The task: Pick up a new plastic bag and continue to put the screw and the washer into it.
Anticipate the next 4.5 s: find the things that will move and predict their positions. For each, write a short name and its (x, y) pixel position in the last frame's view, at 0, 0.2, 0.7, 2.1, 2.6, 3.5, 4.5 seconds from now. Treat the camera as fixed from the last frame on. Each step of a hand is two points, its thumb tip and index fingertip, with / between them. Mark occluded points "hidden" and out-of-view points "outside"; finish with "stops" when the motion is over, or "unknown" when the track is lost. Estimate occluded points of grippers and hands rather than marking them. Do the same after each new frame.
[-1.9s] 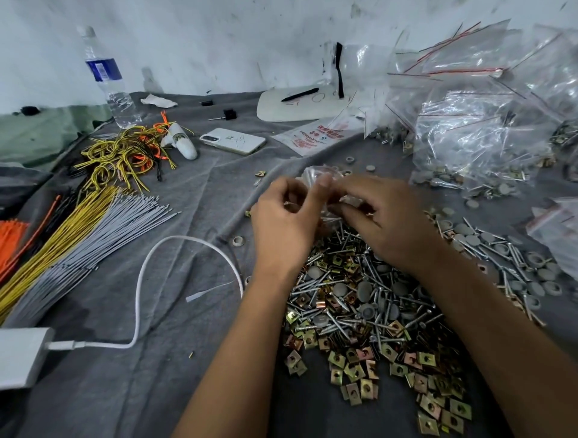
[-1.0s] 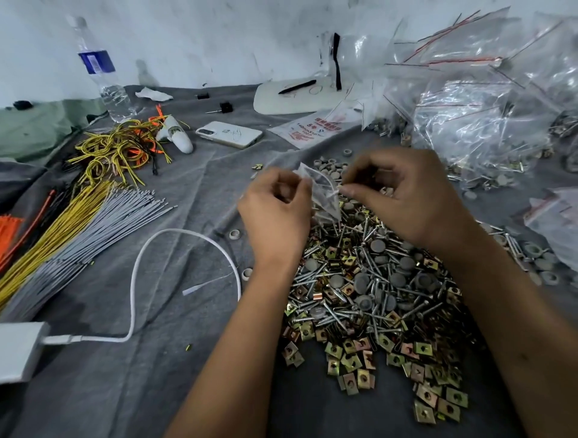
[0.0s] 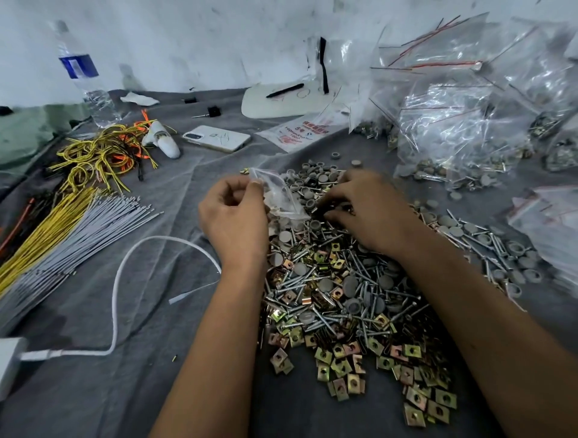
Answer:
clear zip bag of screws and washers: (280, 197) (280, 196) (310, 203) (332, 228) (293, 197) (309, 213) (322, 208)
left hand: (255, 183)/(260, 185) (256, 183)/(261, 185) (295, 185)/(295, 180) (333, 209)/(337, 198) (274, 191)/(278, 167) (306, 189)/(309, 197) (316, 202)/(320, 203)
right hand: (322, 210)/(314, 197) (329, 196)/(328, 191) (331, 183)/(340, 187) (337, 200)/(340, 211) (354, 180)/(358, 179) (323, 225)/(307, 204) (318, 214)/(323, 209)

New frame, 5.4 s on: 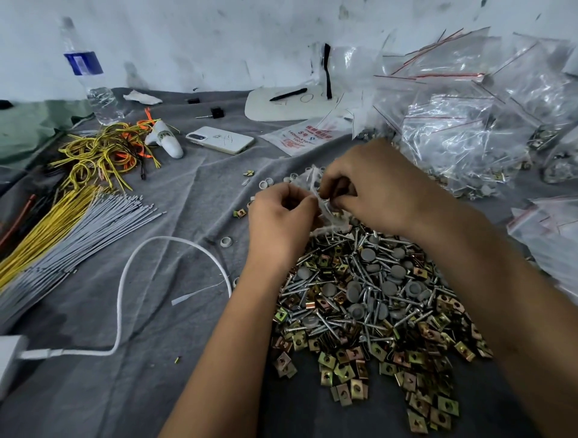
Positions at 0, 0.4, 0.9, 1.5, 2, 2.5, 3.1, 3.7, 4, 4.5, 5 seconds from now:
clear zip bag of screws and washers: (323, 206) (318, 200) (253, 194) (225, 185) (214, 196) (211, 194) (222, 193) (293, 216) (303, 218) stops
left hand: (307, 202)/(315, 206) (307, 202)/(314, 206) (235, 178)/(240, 182) (189, 159)/(198, 178) (181, 181)/(188, 195) (180, 185)/(188, 195) (194, 187)/(203, 197) (282, 204)/(289, 216) (294, 201)/(295, 212) (288, 199)/(294, 211) (287, 198)/(295, 210)
right hand: (331, 204)/(316, 197) (315, 195)/(322, 185) (330, 174)/(329, 170) (234, 220)/(228, 210) (293, 214)/(288, 208) (283, 207)/(284, 207) (282, 201)/(276, 197) (330, 181)/(331, 201) (306, 202)/(306, 207) (305, 200)/(307, 191) (306, 207)/(298, 193)

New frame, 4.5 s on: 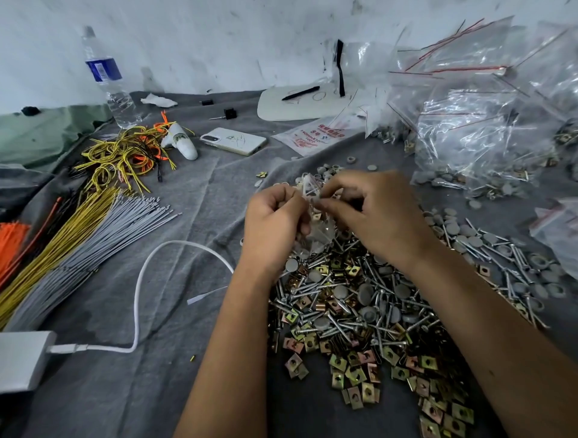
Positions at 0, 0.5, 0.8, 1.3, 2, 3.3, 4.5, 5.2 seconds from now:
clear zip bag of screws and washers: (316, 219) (313, 219) (307, 222) (244, 193) (207, 229) (259, 244) (279, 186) (306, 195)
left hand: (300, 201)/(306, 213) (299, 200)/(307, 211) (288, 196)/(296, 209) (228, 181)/(226, 193) (171, 211)/(162, 212) (327, 206)/(326, 215) (268, 182)/(267, 194) (291, 193)/(293, 200)
right hand: (317, 202)/(319, 193) (318, 209)/(310, 195) (314, 216)/(303, 192) (325, 215)/(304, 217) (316, 226)/(312, 223) (347, 197)/(341, 191) (319, 223)/(309, 213) (340, 171)/(321, 168)

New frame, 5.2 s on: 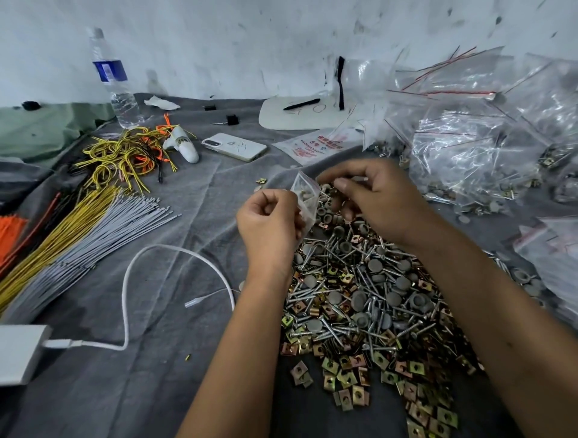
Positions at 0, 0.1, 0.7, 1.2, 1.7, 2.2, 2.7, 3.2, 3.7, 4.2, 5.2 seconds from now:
clear zip bag of screws and washers: (305, 203) (307, 203) (322, 212) (276, 207) (285, 207) (291, 211) (290, 212) (320, 217) (321, 218) (320, 168) (339, 248)
left hand: (290, 200)/(292, 207) (294, 202)/(296, 206) (314, 207)/(315, 212) (263, 197)/(266, 206) (274, 202)/(276, 209) (277, 202)/(281, 210) (278, 203)/(282, 213) (308, 206)/(312, 212) (309, 199)/(312, 205) (255, 140)/(257, 147) (325, 203)/(323, 200)
right hand: (338, 182)/(321, 177) (336, 192)/(319, 183) (334, 196)/(336, 203) (315, 220)/(321, 213) (333, 208)/(328, 207) (328, 222)/(328, 220) (314, 235)/(302, 220) (330, 185)/(340, 178) (320, 207)/(313, 199) (327, 122)/(325, 124) (358, 201)/(362, 185)

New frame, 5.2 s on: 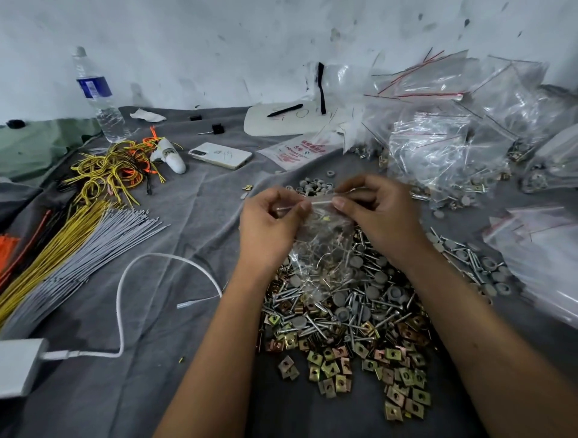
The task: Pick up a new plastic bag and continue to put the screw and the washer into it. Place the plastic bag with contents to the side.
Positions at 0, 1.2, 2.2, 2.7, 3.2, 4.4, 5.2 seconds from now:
clear zip bag of screws and washers: (321, 248) (321, 250) (322, 249) (323, 253) (413, 180) (442, 161) (442, 161)
small clear zip bag: hidden hidden hidden hidden hidden outside (306, 200)
left hand: (305, 207)/(303, 203) (314, 215)/(315, 216) (301, 218)/(304, 216) (306, 219)/(304, 219) (392, 124)/(380, 143) (554, 164)/(539, 173) (294, 169)/(283, 189)
right hand: (336, 203)/(339, 188) (338, 209)/(337, 203) (346, 204)/(344, 205) (337, 208)/(340, 210) (438, 109)/(436, 122) outside (307, 196)/(320, 209)

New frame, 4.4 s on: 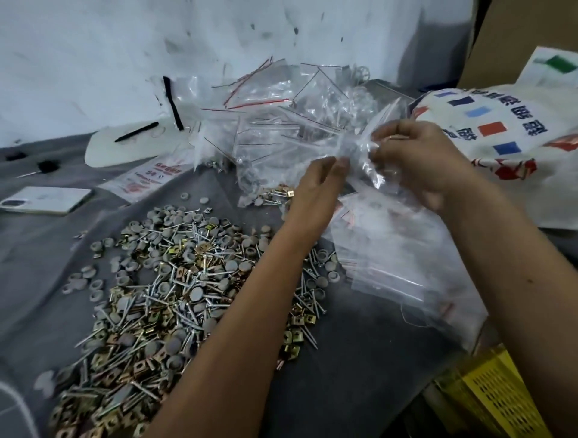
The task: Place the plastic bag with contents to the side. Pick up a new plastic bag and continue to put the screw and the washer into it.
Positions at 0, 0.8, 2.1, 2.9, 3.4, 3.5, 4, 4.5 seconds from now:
small clear zip bag: (370, 154) (108, 248) (118, 237) (59, 296) (117, 273) (104, 262) (116, 263) (117, 262)
left hand: (341, 159)/(342, 166) (79, 217)/(66, 245) (106, 241)/(105, 244) (78, 279)/(92, 275) (119, 269)/(124, 266) (112, 264)/(109, 264) (99, 265)/(102, 267) (101, 263)/(104, 266)
right hand: (372, 159)/(371, 144) (111, 243)/(135, 252) (134, 239)/(142, 224) (156, 278)/(151, 271) (105, 268)/(103, 253) (115, 262)/(113, 250) (156, 235)/(155, 226) (182, 257)/(177, 250)

